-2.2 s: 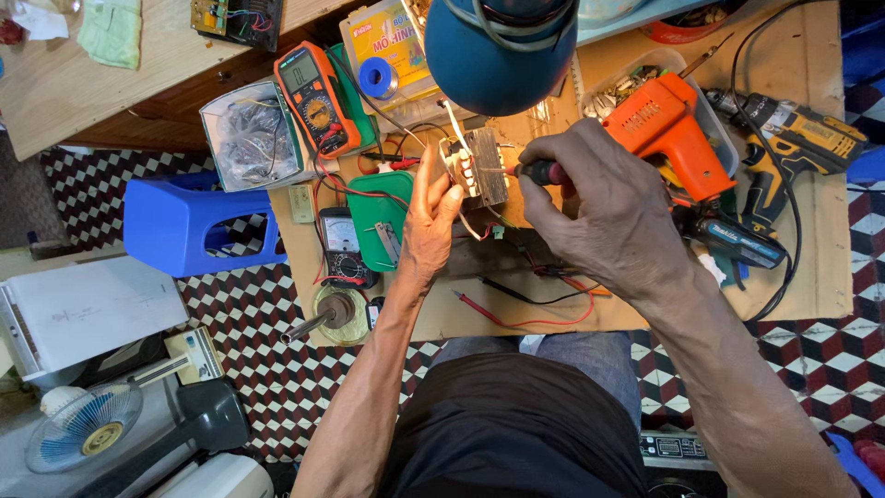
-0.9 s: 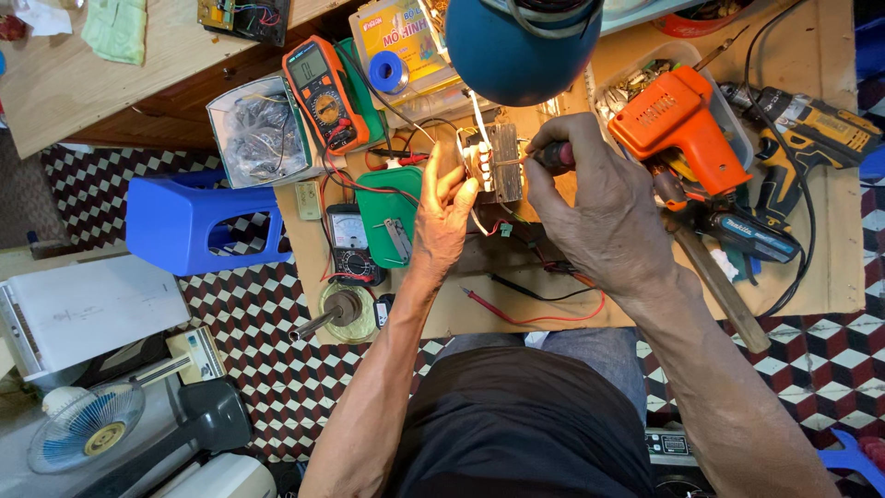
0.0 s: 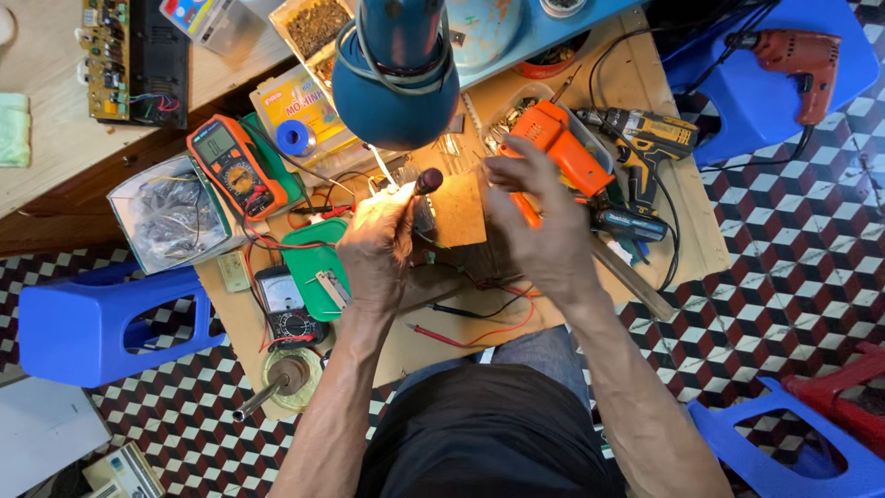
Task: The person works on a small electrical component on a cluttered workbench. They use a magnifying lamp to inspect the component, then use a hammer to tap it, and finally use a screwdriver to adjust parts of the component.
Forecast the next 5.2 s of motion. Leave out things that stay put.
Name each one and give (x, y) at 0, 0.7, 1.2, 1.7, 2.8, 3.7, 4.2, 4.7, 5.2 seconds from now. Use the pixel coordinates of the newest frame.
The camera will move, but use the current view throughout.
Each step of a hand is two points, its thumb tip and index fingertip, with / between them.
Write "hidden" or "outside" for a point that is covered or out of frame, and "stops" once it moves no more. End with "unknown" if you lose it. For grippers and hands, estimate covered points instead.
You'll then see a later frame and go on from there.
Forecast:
small transformer with white wires: (412, 210) (408, 213) (392, 197) (391, 197) (391, 194) (389, 198) (395, 204) (400, 196) (396, 196)
red and black screwdriver: (420, 187) (429, 182) (451, 170) (449, 171) (455, 172) (456, 178) (433, 191) (440, 189) (450, 247)
hammer with wooden handle: (625, 274) (587, 248) (595, 245) (531, 231) (546, 229) (541, 235) (474, 190) (484, 178) (486, 255)
left hand: (415, 206)/(408, 187) (414, 206)/(409, 185) (419, 203)/(417, 180) (418, 203)/(417, 181) (419, 208)/(419, 184) (420, 207)/(416, 184) (435, 235)/(367, 193) (432, 223)/(375, 185) (428, 223)/(375, 183)
right hand: (509, 198)/(520, 157) (579, 255)/(596, 242) (587, 243)/(588, 209) (541, 219)/(546, 164) (537, 218)/(545, 176) (520, 217)/(535, 190) (445, 186)/(477, 166) (444, 198)/(469, 179) (445, 262)/(466, 242)

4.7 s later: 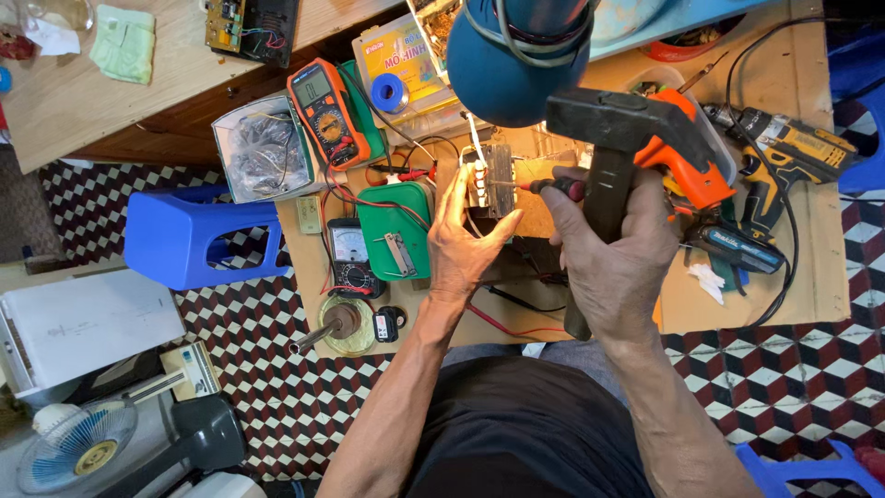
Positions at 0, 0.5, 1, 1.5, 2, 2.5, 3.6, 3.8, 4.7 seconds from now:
small transformer with white wires: (489, 180) (485, 180) (484, 181) (481, 179) (481, 182) (490, 181) (487, 189) (506, 188) (511, 190)
red and black screwdriver: (545, 185) (539, 248) (560, 186) (555, 185) (542, 186) (539, 188) (517, 191) (513, 198) (628, 205)
hammer with wooden handle: (608, 187) (578, 269) (650, 207) (608, 194) (582, 191) (587, 191) (589, 187) (583, 205) (676, 265)
left hand: (517, 215)/(466, 164) (513, 213)/(466, 163) (511, 214)/(468, 163) (504, 211)/(460, 164) (506, 212)/(460, 164) (514, 211)/(468, 164) (483, 226)/(444, 190) (478, 217)/(467, 189) (495, 211)/(486, 184)
right hand: (548, 196)/(580, 180) (530, 262)/(558, 245) (585, 205)/(632, 188) (556, 199)/(601, 176) (538, 202)/(573, 177) (542, 199)/(579, 173) (544, 180)/(577, 185) (543, 186)/(575, 180) (674, 207)/(695, 201)

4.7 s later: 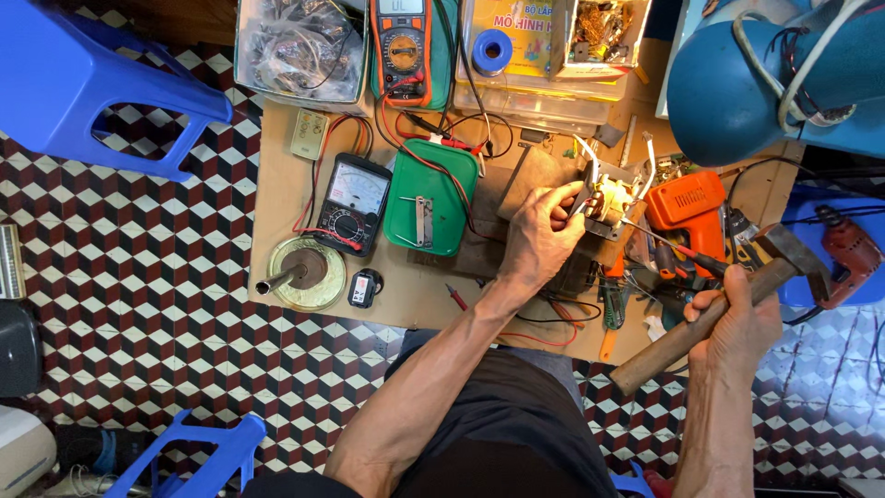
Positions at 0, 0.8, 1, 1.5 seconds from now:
red and black screwdriver: (686, 252) (702, 263) (703, 263) (716, 256)
hammer with wooden handle: (712, 315) (734, 329) (740, 328) (793, 302)
left hand: (581, 215)/(580, 185) (593, 205)/(585, 196) (593, 202)/(582, 196) (585, 197)/(573, 197)
right hand: (734, 270)/(747, 270) (757, 281)/(772, 289) (761, 281)/(774, 293) (764, 277)/(786, 282)

